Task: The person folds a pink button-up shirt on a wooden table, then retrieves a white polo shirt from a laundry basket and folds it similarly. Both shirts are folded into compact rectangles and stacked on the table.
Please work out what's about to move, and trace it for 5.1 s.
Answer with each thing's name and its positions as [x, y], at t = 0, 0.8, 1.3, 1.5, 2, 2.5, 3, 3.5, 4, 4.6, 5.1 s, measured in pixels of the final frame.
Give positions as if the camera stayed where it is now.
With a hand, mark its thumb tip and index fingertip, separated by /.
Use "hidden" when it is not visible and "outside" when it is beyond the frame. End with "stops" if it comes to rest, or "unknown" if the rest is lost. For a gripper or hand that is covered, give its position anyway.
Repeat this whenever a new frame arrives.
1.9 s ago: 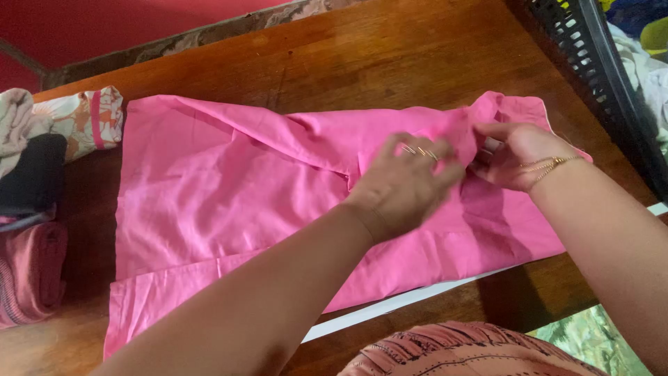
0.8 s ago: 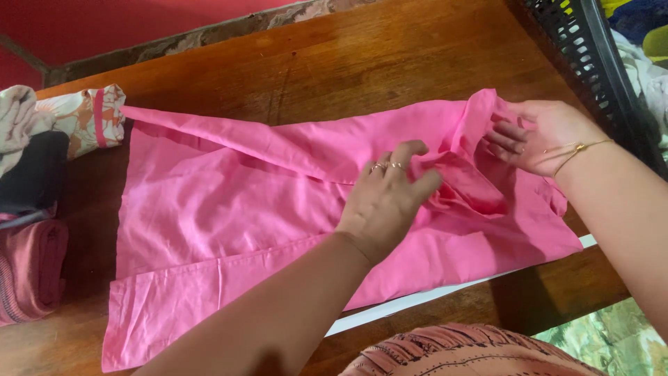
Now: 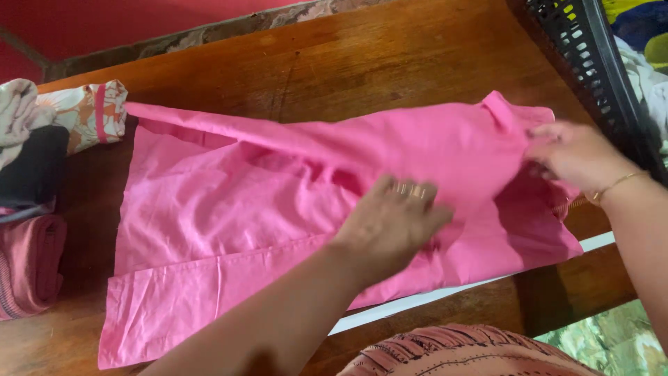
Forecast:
pink button-up shirt: [329, 209] [339, 204] [329, 195] [323, 202] [351, 188] [336, 193] [336, 203] [357, 198] [319, 191] [338, 194] [329, 191]
left hand: [429, 230]/[443, 217] [335, 145]/[328, 153] [401, 193]/[364, 207] [387, 185]/[366, 189] [379, 75]/[391, 84] [401, 171]/[376, 114] [383, 216]/[410, 193] [378, 131]/[365, 120] [367, 139]/[352, 104] [178, 107]/[190, 119] [160, 124]/[165, 128]
right hand: [527, 155]/[525, 135] [530, 56]/[525, 64] [498, 128]/[493, 135] [485, 131]/[477, 126] [506, 53]/[503, 20] [508, 144]/[495, 119] [532, 194]/[491, 172] [500, 122]/[496, 130] [499, 133]/[505, 124] [350, 122]/[332, 125] [366, 109]/[373, 117]

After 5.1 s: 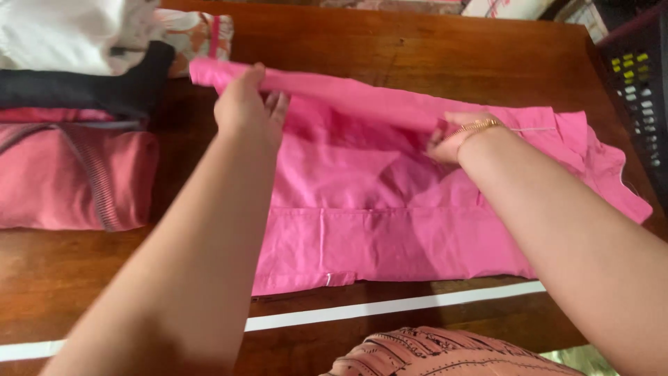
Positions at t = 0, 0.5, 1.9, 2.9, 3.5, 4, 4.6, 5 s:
pink button-up shirt: [402, 183] [408, 194] [410, 200] [418, 196] [415, 209] [477, 197] stops
left hand: [258, 72]/[250, 77] [213, 149]/[201, 146] [273, 147]/[244, 118] [230, 200]/[199, 195] [240, 217]/[244, 183] [377, 211]/[366, 171] [312, 116]/[306, 96] [322, 128]/[308, 119]
right hand: [455, 113]/[454, 123] [460, 149]/[471, 128] [489, 130]/[489, 107] [324, 230]/[322, 182] [272, 242]/[268, 204] [396, 178]/[361, 196] [367, 210]/[370, 196] [375, 218]/[375, 202]

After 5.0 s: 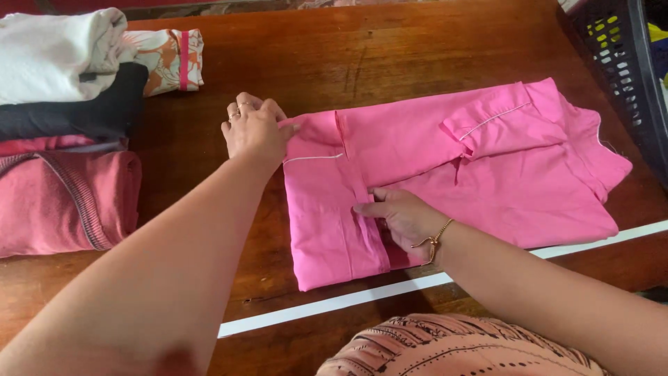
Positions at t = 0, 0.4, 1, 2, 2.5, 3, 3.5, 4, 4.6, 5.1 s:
pink button-up shirt: [449, 178] [444, 187] [428, 185] [428, 185] [429, 191] [411, 167] [427, 160] [457, 147] [459, 152] [451, 148]
left hand: [295, 128]/[281, 121] [298, 100]/[296, 123] [266, 119]/[281, 128] [342, 151]/[325, 114] [348, 163]/[348, 125] [258, 155]/[235, 112] [323, 200]/[301, 179] [420, 177]/[385, 147] [376, 172]/[373, 141] [398, 130]/[385, 103]
right hand: [353, 208]/[353, 194] [315, 239]/[298, 191] [334, 297]/[296, 240] [315, 294]/[290, 243] [322, 312]/[292, 267] [319, 275]/[307, 212] [364, 148]/[340, 160] [437, 145]/[400, 169] [422, 176]/[422, 164] [390, 227]/[400, 173]

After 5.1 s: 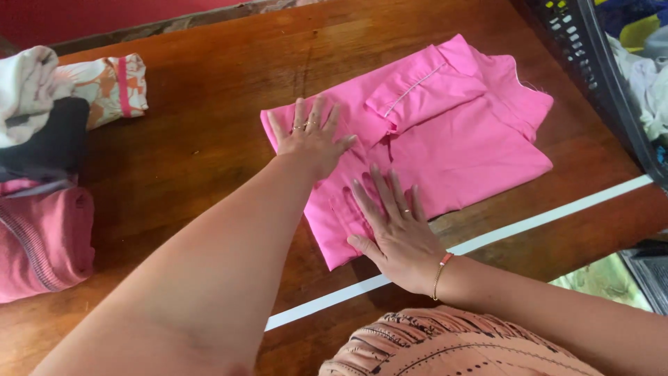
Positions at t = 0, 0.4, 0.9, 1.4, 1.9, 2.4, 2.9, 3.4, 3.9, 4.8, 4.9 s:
pink button-up shirt: [402, 146] [397, 148] [309, 164] [310, 188] [299, 148] [297, 138] [298, 155] [298, 157] [300, 157] [319, 173] [324, 178]
left hand: [349, 134]/[336, 107] [329, 136]/[319, 110] [300, 273]/[261, 239] [261, 298]/[278, 254] [230, 244]/[244, 243] [234, 211]/[225, 213] [235, 217]/[187, 189] [275, 219]/[262, 183] [215, 229]/[245, 184] [248, 219]/[248, 234] [255, 231]/[249, 243]
right hand: [348, 235]/[351, 179] [349, 248]/[340, 200] [422, 219]/[377, 199] [438, 210]/[391, 200] [421, 184]/[403, 172] [393, 161]/[397, 155] [394, 166]/[405, 137] [381, 185]/[347, 163] [419, 173]/[370, 157] [405, 180]/[418, 187] [411, 185]/[420, 193]

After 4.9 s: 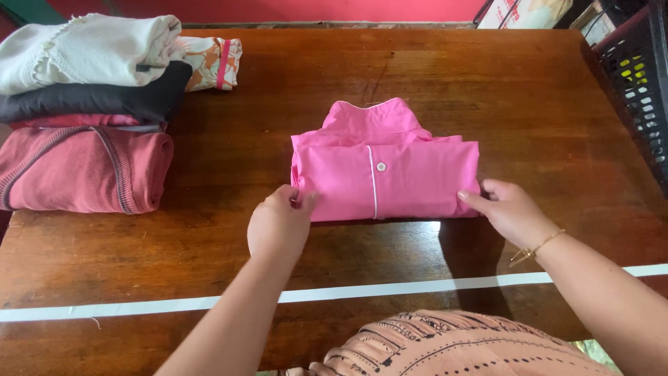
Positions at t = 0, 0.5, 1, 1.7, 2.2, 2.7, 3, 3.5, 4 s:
pink button-up shirt: [383, 167] [379, 154] [376, 166] [375, 172] [376, 187] [387, 194] [384, 204] [303, 237] [147, 201]
left hand: [315, 196]/[305, 207] [304, 164]/[297, 174] [306, 172]/[296, 179] [376, 170]/[353, 139] [371, 190]/[351, 157] [315, 196]/[274, 202] [311, 211]/[292, 213] [249, 239]/[248, 217] [101, 204]/[129, 159]
right hand: [460, 193]/[466, 203] [450, 158]/[454, 168] [447, 168]/[460, 181] [404, 182]/[407, 143] [428, 182]/[427, 154] [441, 178]/[455, 193] [437, 172]/[456, 179] [389, 215]/[402, 204] [301, 189]/[312, 161]

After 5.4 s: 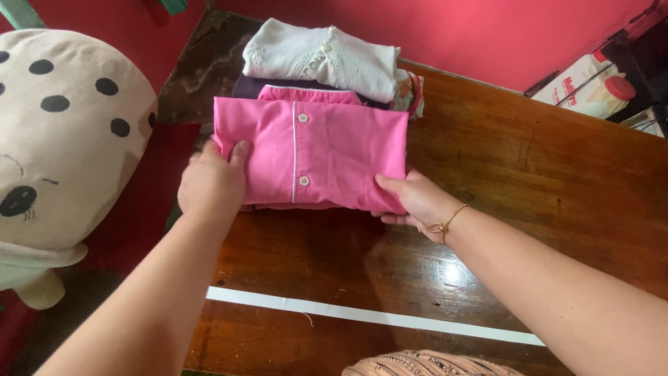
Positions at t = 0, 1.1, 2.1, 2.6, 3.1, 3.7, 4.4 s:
pink button-up shirt: [310, 149] [356, 166] stops
left hand: [246, 144]/[223, 150] [460, 283]/[476, 244] outside outside outside outside outside
right hand: [378, 172]/[392, 168] [537, 318]/[511, 300] outside outside outside outside outside

